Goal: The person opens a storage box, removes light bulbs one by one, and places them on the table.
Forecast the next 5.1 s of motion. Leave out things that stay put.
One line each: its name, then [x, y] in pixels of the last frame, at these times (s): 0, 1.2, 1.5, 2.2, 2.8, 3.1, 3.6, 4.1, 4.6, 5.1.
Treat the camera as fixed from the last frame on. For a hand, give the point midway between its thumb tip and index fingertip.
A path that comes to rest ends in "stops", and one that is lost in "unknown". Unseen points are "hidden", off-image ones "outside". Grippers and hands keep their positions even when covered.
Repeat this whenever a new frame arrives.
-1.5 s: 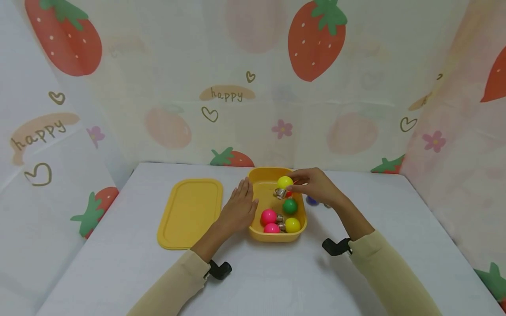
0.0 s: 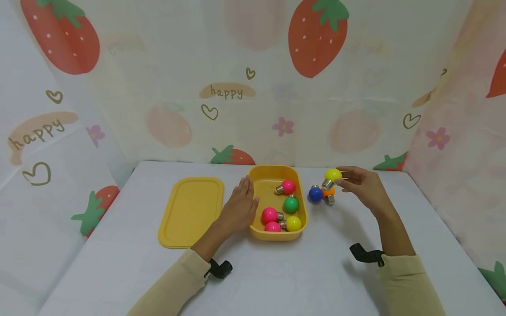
yellow light bulb: [332, 177] [346, 188] [346, 191] [342, 194] stops
right hand: [326, 174] [341, 183] [340, 185] [336, 188] [339, 187] [341, 180] [329, 176] [306, 181] [286, 179] [273, 182]

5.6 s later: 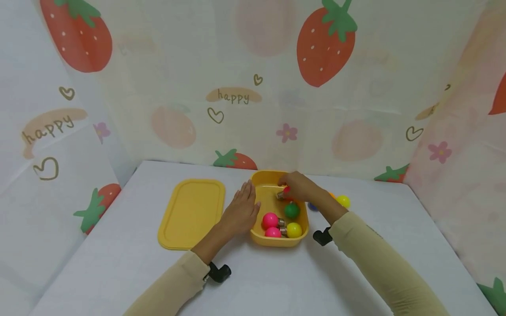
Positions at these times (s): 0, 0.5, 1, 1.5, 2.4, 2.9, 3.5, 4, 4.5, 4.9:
pink light bulb: [285, 191] [284, 192] [282, 193] [283, 193] [297, 190] [306, 191] [319, 194] [333, 192] [342, 191] [351, 192]
right hand: [275, 189] [277, 191] [276, 192] [276, 192] [289, 190] [299, 191] [312, 192] [324, 189] [333, 189] [342, 189]

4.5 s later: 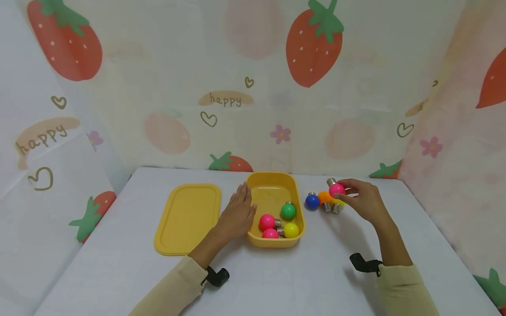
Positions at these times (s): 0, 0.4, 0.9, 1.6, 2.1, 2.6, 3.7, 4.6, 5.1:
pink light bulb: [336, 190] [345, 190] [357, 198] [356, 209] [352, 208] stops
right hand: [327, 187] [336, 187] [346, 194] [347, 204] [343, 203] [345, 199] [330, 184] [309, 191] [296, 197]

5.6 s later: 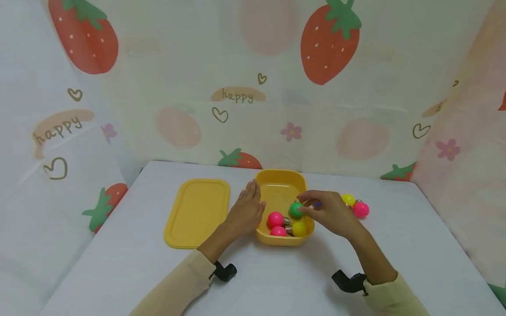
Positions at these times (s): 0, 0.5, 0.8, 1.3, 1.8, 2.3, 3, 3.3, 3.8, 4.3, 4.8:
pink light bulb: [277, 220] [277, 220] [277, 220] [276, 219] [276, 217] [280, 207] [296, 208] [308, 209] [323, 213] stops
right hand: [292, 202] [278, 207] [272, 209] [269, 213] [269, 211] [273, 203] [290, 202] [300, 203] [314, 206] stops

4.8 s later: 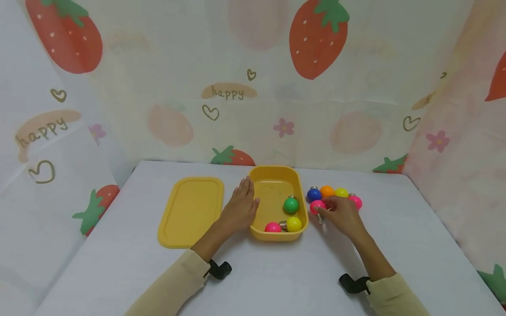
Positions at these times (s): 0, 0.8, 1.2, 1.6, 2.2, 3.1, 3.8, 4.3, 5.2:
right hand: [311, 202] [310, 206] [310, 207] [313, 205] [312, 200] [287, 205] [279, 203] [279, 205] [281, 206]

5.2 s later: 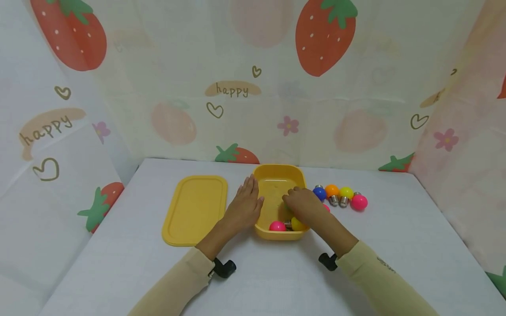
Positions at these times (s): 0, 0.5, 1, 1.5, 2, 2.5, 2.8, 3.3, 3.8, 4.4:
green light bulb: [289, 202] [288, 200] [299, 199] [314, 201] [327, 196] [339, 200] [342, 205] [341, 209] stops
right hand: [285, 205] [281, 199] [292, 195] [307, 195] [320, 190] [333, 192] [334, 197] [332, 203] stops

